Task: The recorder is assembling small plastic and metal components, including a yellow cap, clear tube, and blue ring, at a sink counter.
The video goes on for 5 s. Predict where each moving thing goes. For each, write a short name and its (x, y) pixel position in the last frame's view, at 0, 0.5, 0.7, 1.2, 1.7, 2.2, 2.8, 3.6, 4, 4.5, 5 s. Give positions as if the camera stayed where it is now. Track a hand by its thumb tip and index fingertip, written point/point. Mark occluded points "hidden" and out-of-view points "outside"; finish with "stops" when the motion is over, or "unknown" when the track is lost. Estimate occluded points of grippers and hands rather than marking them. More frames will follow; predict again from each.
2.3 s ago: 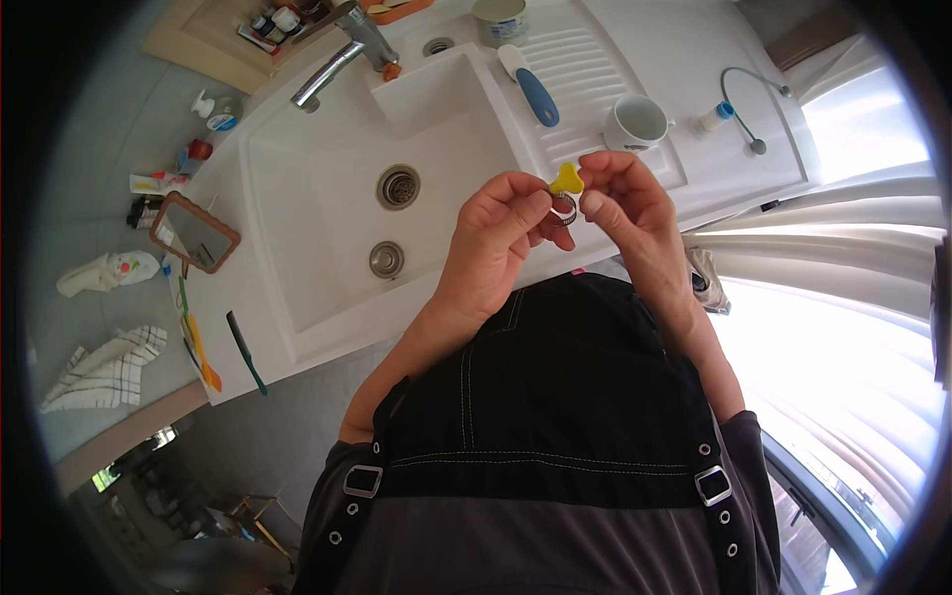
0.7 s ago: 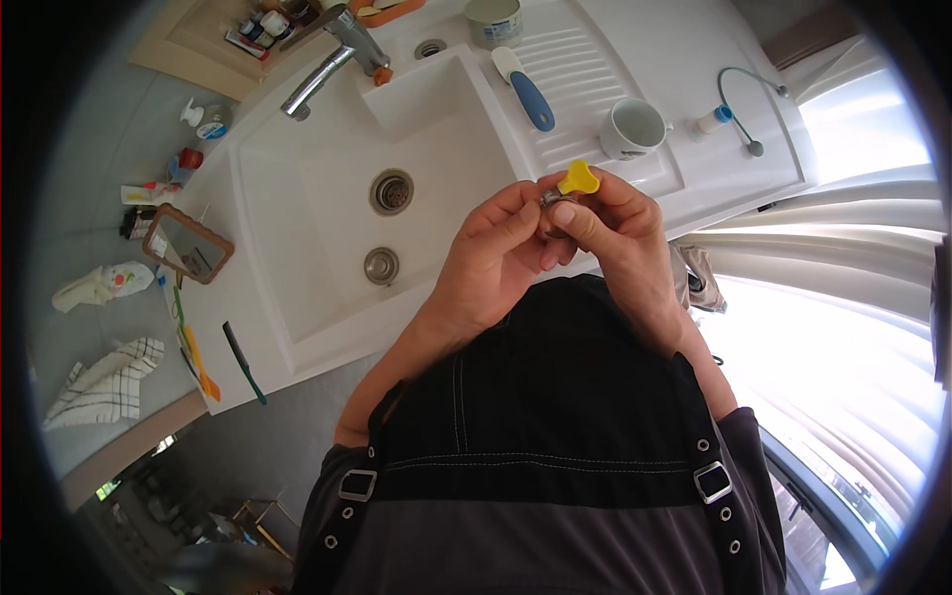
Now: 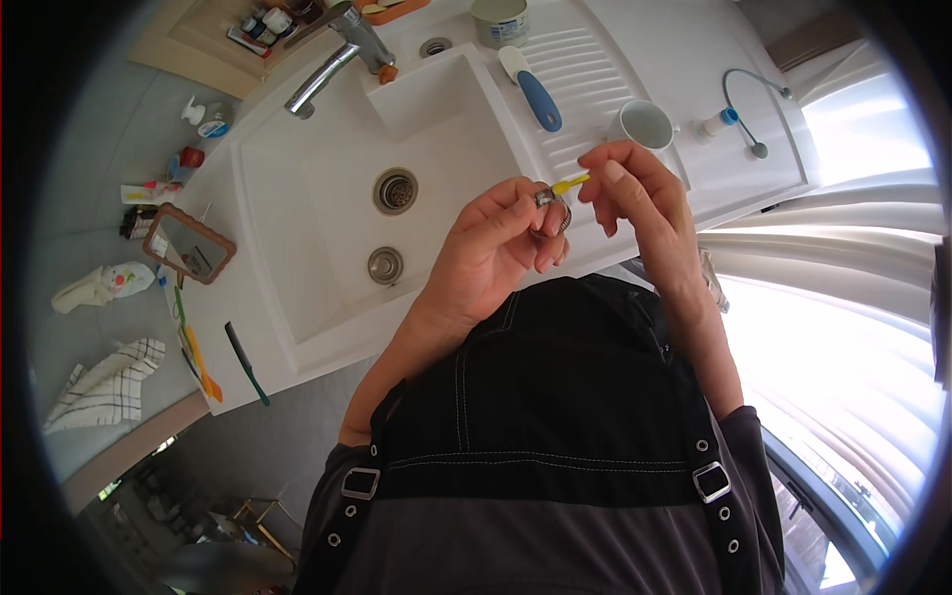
metal hose clamp with yellow key: (556, 198) (557, 199) (554, 203) (560, 206) (566, 213) (573, 217) (586, 219) (730, 120) (717, 114) (715, 112) (723, 126)
left hand: (518, 191)/(535, 220) (518, 194)/(537, 217) (518, 196)/(535, 218) (520, 199)/(534, 224) (528, 201)/(539, 225) (538, 205)/(548, 230) (550, 200)/(559, 231) (662, 184)/(670, 191) unknown
right hand: (597, 175)/(587, 176) (589, 188)/(584, 171) (581, 199)/(574, 179) (589, 199)/(586, 177) (583, 219)/(586, 182) (554, 222)/(558, 212) (588, 218)/(581, 203) (744, 123)/(733, 120) (729, 113)/(718, 113) (728, 112)/(719, 110) (732, 134)/(723, 127)

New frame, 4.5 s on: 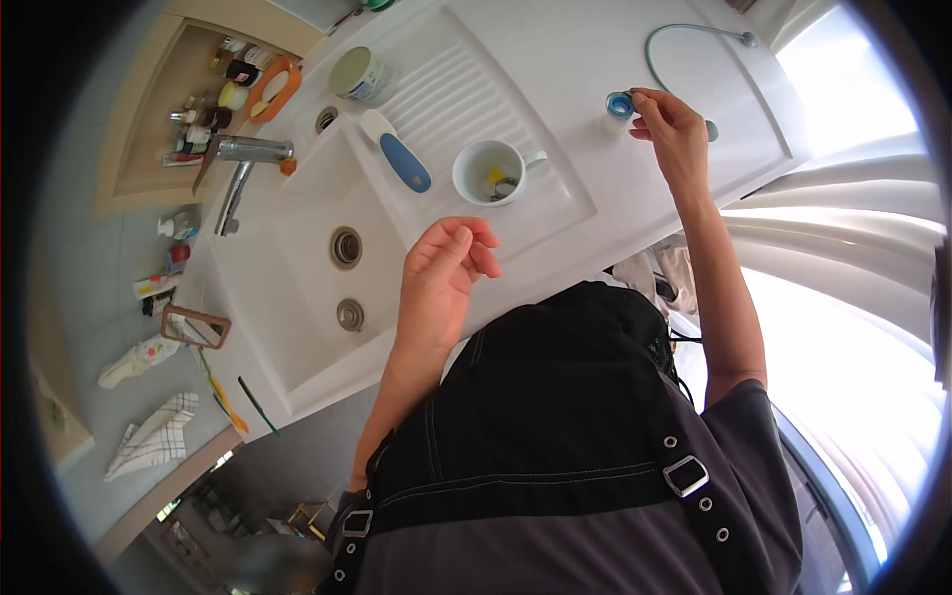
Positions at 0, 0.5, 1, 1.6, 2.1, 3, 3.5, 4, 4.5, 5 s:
metal hose clamp with yellow key: (625, 100) (629, 118) (602, 191) stops
metal hose clamp with yellow key: (500, 180) (500, 180) (500, 180) (575, 173) (640, 171) (652, 174) stops
small metal hose clamp: hidden hidden hidden hidden (482, 187) hidden hidden (546, 165) (592, 198) (602, 209)
left hand: (463, 232)/(485, 227) (435, 221)/(452, 216) (486, 221)/(479, 185) (479, 222)/(464, 189) (476, 209)/(471, 190) (507, 202)/(491, 182) (504, 215)/(486, 195) (529, 169)/(540, 154) (571, 196)/(586, 178) (588, 218)/(600, 196)
right hand: (640, 95)/(634, 94) (644, 127)/(634, 119) (572, 178)/(553, 164) (524, 189)/(529, 193) (665, 202)/(656, 192) (693, 200)/(679, 188) (685, 211)/(671, 197) (639, 210)/(622, 187) (608, 213)/(600, 197) (628, 216)/(613, 208)

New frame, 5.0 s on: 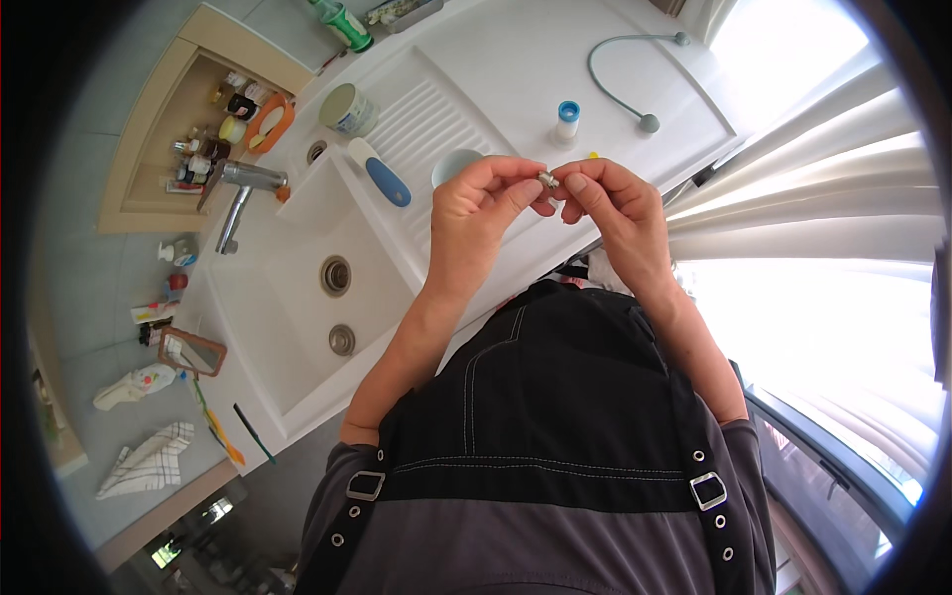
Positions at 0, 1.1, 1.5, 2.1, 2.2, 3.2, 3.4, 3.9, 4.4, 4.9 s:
small metal hose clamp: (547, 180) (536, 183) (541, 187) (541, 187) (541, 185) (584, 114) (584, 114) (475, 180) (472, 197) (472, 197)
left hand: (536, 188)/(544, 169) (515, 179)/(530, 169) (529, 192)/(532, 174) (535, 196)/(531, 180) (533, 195)/(531, 174) (519, 178)/(525, 165) (522, 176)/(528, 166) (430, 191)/(435, 187) (528, 229)/(523, 219) (567, 205)/(559, 180)
right hand: (568, 180)/(557, 179) (559, 174)/(549, 189) (557, 184)/(548, 192) (550, 197)/(558, 185) (548, 195)/(556, 184) (585, 111)/(589, 126) (586, 113)/(590, 128) (488, 175)/(495, 175) (597, 150)/(596, 144) (612, 173)/(612, 161)

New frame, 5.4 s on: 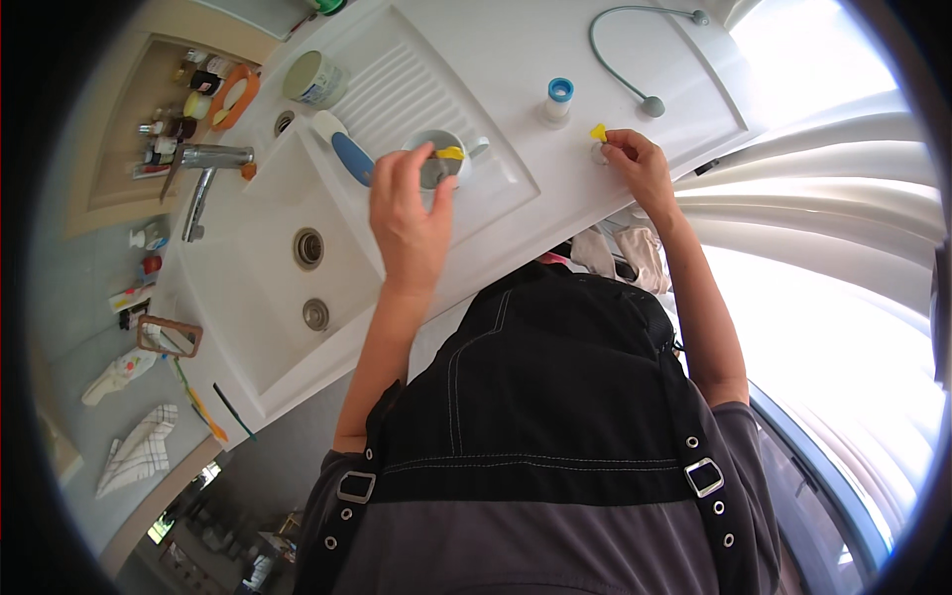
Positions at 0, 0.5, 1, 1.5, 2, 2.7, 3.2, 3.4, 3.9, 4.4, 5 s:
metal hose clamp with yellow key: (601, 143) (586, 102) (570, 77) (578, 76) (562, 94) (321, 156) (316, 120) (325, 110) (337, 98) stops
white ribbed faucet extender with blue ring: (558, 101) (558, 101) (558, 101) (565, 103) (543, 121) (365, 186) (346, 155) (348, 146) (355, 132) stops
left hand: (452, 182)/(434, 151) (438, 173)/(419, 160) (559, 135)/(537, 93) (576, 115)/(571, 96) (549, 116)/(550, 95) (334, 167)/(371, 144) (325, 151)/(353, 134) (329, 145)/(355, 129) (337, 132)/(363, 119) stops
right hand: (604, 150)/(605, 139) (591, 107)/(588, 108) (577, 86)/(576, 94) (583, 93)/(586, 113) (567, 110)/(569, 138) (504, 29)/(499, 34) outside outside outside outside outside

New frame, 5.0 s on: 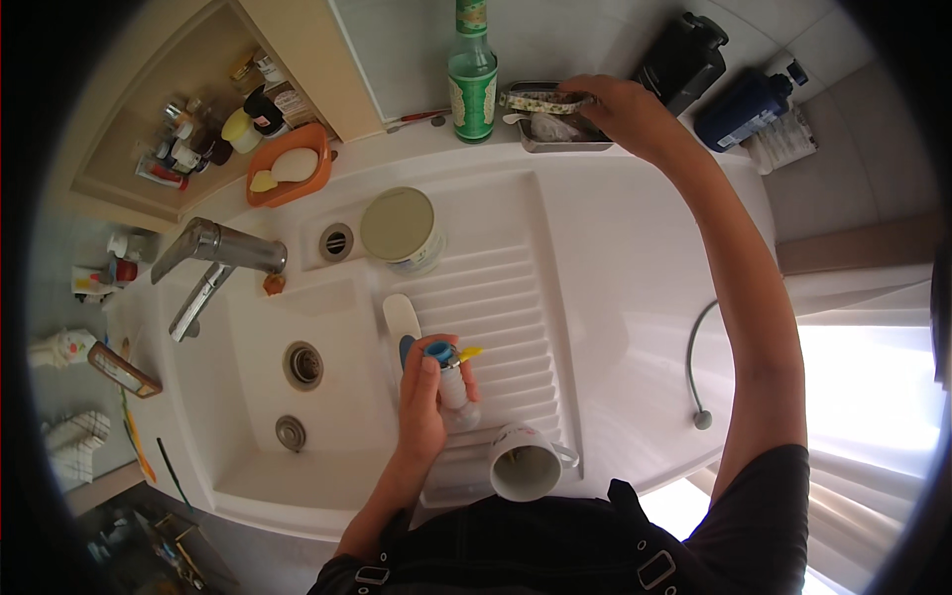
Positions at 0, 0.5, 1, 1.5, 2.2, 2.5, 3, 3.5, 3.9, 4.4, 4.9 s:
metal hose clamp with yellow key: (460, 357) (457, 371) (484, 470) (546, 539) (554, 553) (552, 553) (529, 562) (529, 577) (501, 587) (494, 591) (493, 586)
white ribbed faucet extender with blue ring: (452, 382) (447, 402) (462, 501) (510, 582) (508, 594) (507, 581) (481, 586) outside outside outside outside
left hand: (426, 355)/(455, 342) (414, 367)/(453, 350) (428, 459)/(485, 424) (498, 564)/(556, 516) (503, 577)/(553, 542) (507, 568)/(551, 541) (471, 568)/(527, 549) (479, 592)/(514, 579) outside/(496, 588) outside/(485, 583) outside/(497, 582)
right hand: (588, 107)/(571, 89) (566, 281)/(552, 264) (521, 472)/(516, 456) (576, 526)/(573, 520) (577, 551)/(578, 531) (581, 541)/(567, 545) (524, 555)/(551, 545) (545, 568)/(557, 553) (526, 594)/(540, 571) (505, 586)/(516, 585) (517, 573)/(508, 566)

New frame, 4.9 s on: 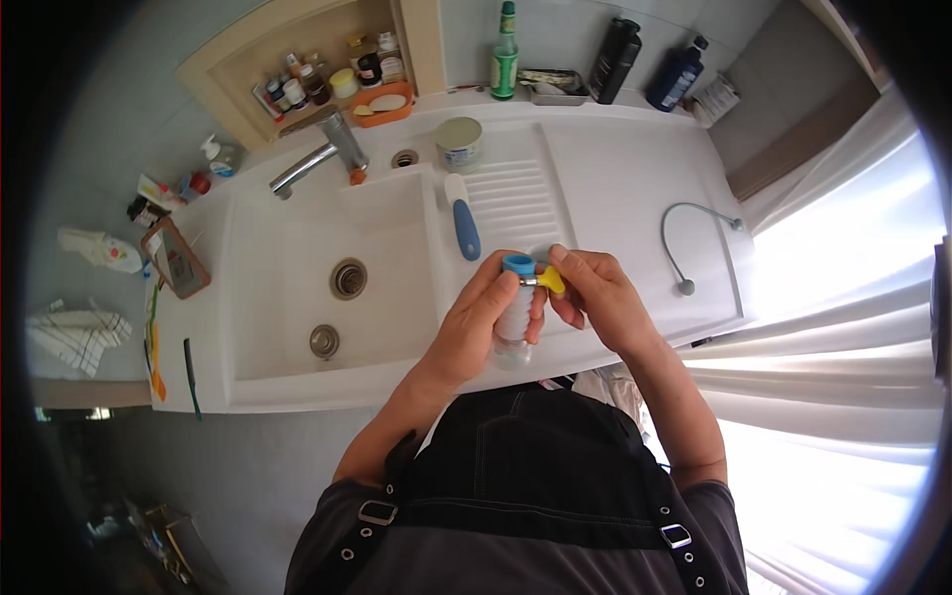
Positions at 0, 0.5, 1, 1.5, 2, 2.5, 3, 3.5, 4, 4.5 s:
metal hose clamp with yellow key: (538, 280) (579, 282) (571, 284) (571, 288) (554, 293) (526, 298) (558, 328) (621, 421) (666, 536) (669, 582)
white ribbed faucet extender with blue ring: (515, 308) (554, 311) (549, 312) (543, 312) (526, 314) (497, 307) (524, 331) (590, 422) (639, 534) (652, 582)
left hand: (504, 270)/(541, 276) (548, 264)/(582, 278) unknown
right hand: (556, 249)/(547, 287) (598, 266)/(590, 287) (576, 303)/(592, 276) (597, 257)/(571, 297) (568, 276)/(567, 292) (533, 309)/(538, 278) (584, 323)/(574, 310) (647, 422)/(644, 410) (679, 545)/(690, 522) (673, 590)/(686, 573)

